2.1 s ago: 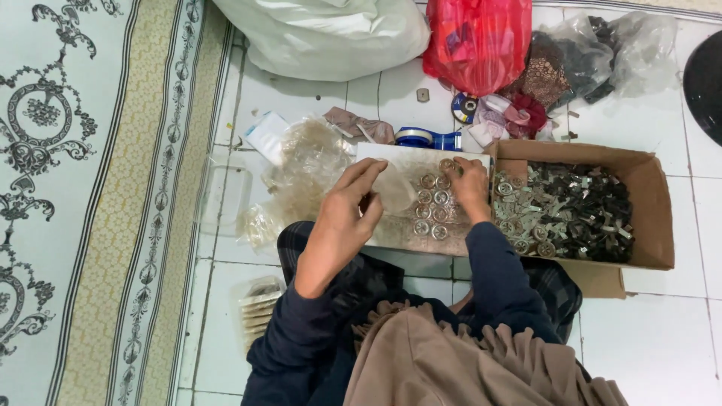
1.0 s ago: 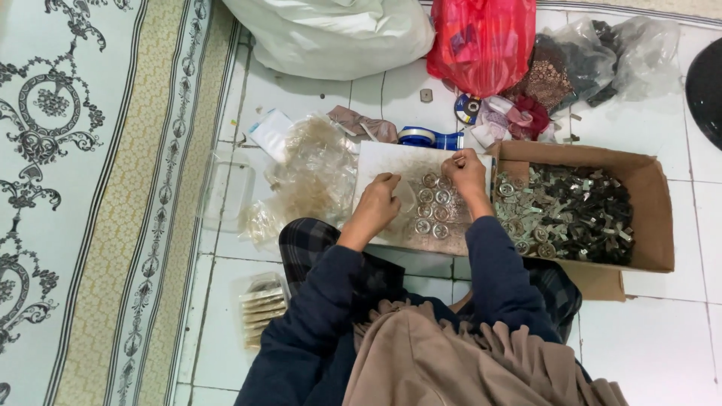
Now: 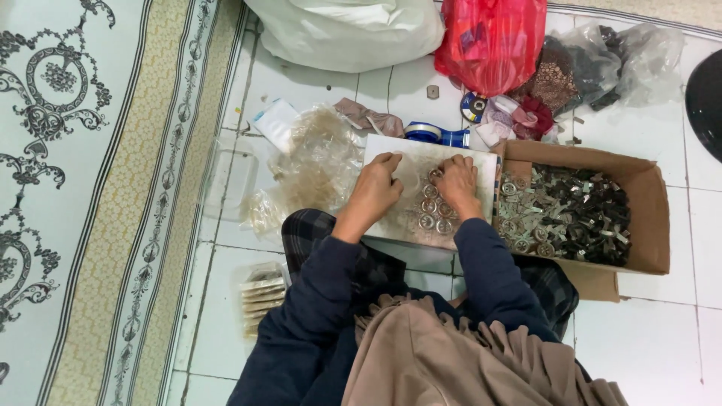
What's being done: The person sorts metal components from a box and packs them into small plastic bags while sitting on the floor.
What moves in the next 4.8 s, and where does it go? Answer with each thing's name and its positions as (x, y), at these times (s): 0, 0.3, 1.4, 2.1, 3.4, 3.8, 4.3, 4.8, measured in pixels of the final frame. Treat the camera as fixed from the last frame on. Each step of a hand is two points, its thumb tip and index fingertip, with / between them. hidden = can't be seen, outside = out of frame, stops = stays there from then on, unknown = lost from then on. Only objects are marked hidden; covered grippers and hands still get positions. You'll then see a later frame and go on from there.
round silver metal ring: (435, 176) (433, 160) hidden hidden hidden hidden hidden hidden
round silver metal ring: (430, 192) (430, 192) (430, 192) (430, 192) (433, 186) (433, 187) (434, 183) (440, 180)
left hand: (396, 179)/(398, 154) (394, 179)/(394, 160) (409, 185)/(410, 159) (400, 183)/(408, 144) (397, 178)/(407, 149) (404, 178)/(416, 149) (401, 178)/(408, 154) (407, 181)/(413, 156)
right hand: (433, 178)/(441, 169) (433, 165)/(439, 157) (452, 169)/(458, 165) (441, 194)/(451, 181) (426, 188)/(434, 183) (427, 191)/(433, 186) (429, 188)/(444, 181) (435, 178)/(447, 169)

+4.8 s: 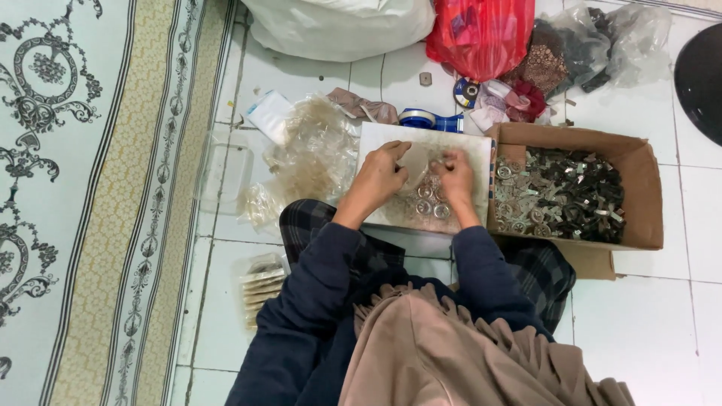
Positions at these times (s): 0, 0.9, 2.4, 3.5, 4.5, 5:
round silver metal ring: (424, 208) (424, 208) (424, 209) (444, 196) hidden hidden
left hand: (402, 168)/(407, 142) (398, 162)/(403, 132) (396, 156)/(408, 136) (399, 158)/(409, 133) (392, 154)/(399, 134) (400, 153)/(405, 130)
right hand: (430, 165)/(442, 157) (420, 191)/(431, 186) (422, 217)/(427, 203) (442, 187)/(452, 176) (440, 145)/(443, 137) (436, 214)/(440, 210)

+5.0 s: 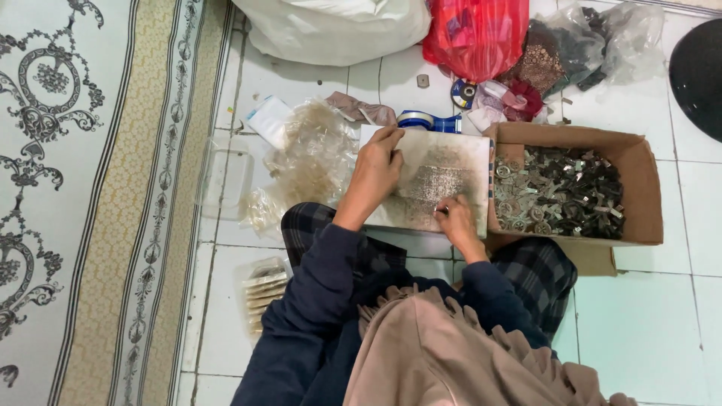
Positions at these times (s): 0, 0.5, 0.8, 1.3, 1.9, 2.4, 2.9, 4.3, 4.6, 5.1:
small clear plastic bag: (413, 152) (420, 150) (421, 156) (424, 158) (419, 158) (406, 172) (402, 208) (453, 151) (447, 153) (427, 149)
round silver metal ring: (442, 210) (441, 210) (441, 210) (454, 153) hidden hidden hidden hidden hidden hidden
left hand: (397, 152)/(402, 129) (407, 153)/(412, 129) (407, 157)/(412, 133) (407, 155)/(412, 133) (405, 156)/(410, 134) (379, 129)/(383, 113) (394, 187)/(392, 205) (428, 227)/(429, 207) (426, 204)/(432, 212) (428, 199)/(431, 202)
right hand: (435, 213)/(439, 209) (435, 212)/(448, 202) (434, 213)/(448, 205) (448, 154)/(472, 137) (399, 179)/(420, 145) (412, 161)/(412, 156) (416, 224)/(406, 217) (461, 122)/(462, 120) (461, 127)/(461, 120) (423, 165)/(428, 159)

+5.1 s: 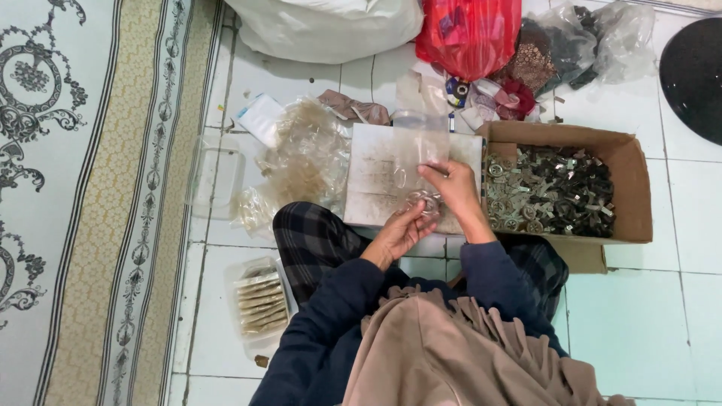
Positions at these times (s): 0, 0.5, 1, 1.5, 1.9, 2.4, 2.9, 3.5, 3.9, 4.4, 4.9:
small clear plastic bag: (422, 152) (423, 156) (414, 167) (410, 174) (412, 178) (406, 180) (406, 185) (407, 189) (408, 193) (413, 193) (415, 197)
left hand: (423, 203)/(426, 206) (411, 192)/(425, 197) (424, 204)/(424, 207) (442, 215)/(437, 211) (404, 213)/(401, 204) (393, 208)/(392, 199) (384, 217)/(405, 199) (395, 220)/(406, 214) (381, 179)/(386, 163) (403, 181)/(398, 168) (409, 180)/(399, 169)
right hand: (418, 169)/(422, 163) (420, 175)/(425, 181) (419, 179)/(420, 179) (439, 174)/(430, 171) (433, 174)/(431, 167) (431, 163)/(428, 157) (424, 219)/(412, 201) (416, 175)/(424, 155) (409, 176)/(414, 159) (416, 171)/(416, 156) (418, 168)/(421, 149)

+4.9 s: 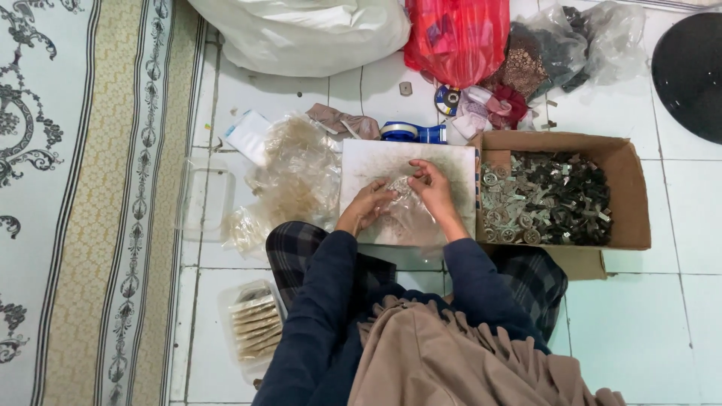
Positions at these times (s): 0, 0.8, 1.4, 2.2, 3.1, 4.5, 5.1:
small clear plastic bag: (408, 210) (408, 211) (409, 212) (409, 218) (404, 217) (398, 204) (398, 199)
left hand: (401, 194)/(391, 182) (400, 191)/(396, 191) (405, 183)/(400, 190) (403, 197)/(395, 180) (402, 221)/(407, 193) (388, 233)/(388, 228) (384, 217)/(382, 210)
right hand: (410, 181)/(412, 161) (410, 188)/(414, 175) (409, 190)/(414, 191) (406, 205)/(408, 203) (416, 233)/(420, 212) (415, 225)/(418, 222) (419, 211)/(411, 203)

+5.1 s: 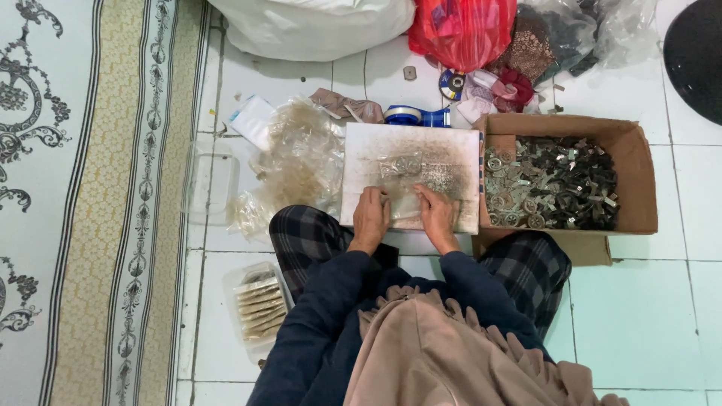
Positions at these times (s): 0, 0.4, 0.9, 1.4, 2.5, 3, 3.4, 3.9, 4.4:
left hand: (387, 202)/(385, 194) (413, 225)/(408, 192) (403, 222)/(404, 200) (401, 203)/(395, 197) (399, 203)/(404, 187) (397, 204)/(395, 195) (392, 194)/(390, 192) (383, 191)/(387, 188) (387, 188)/(381, 188)
right hand: (423, 196)/(415, 188) (421, 198)/(416, 186) (401, 209)/(406, 189) (409, 199)/(412, 192) (415, 192)/(413, 183) (405, 199)/(405, 191) (412, 189)/(414, 188) (416, 187)/(414, 184) (416, 183)/(415, 183)

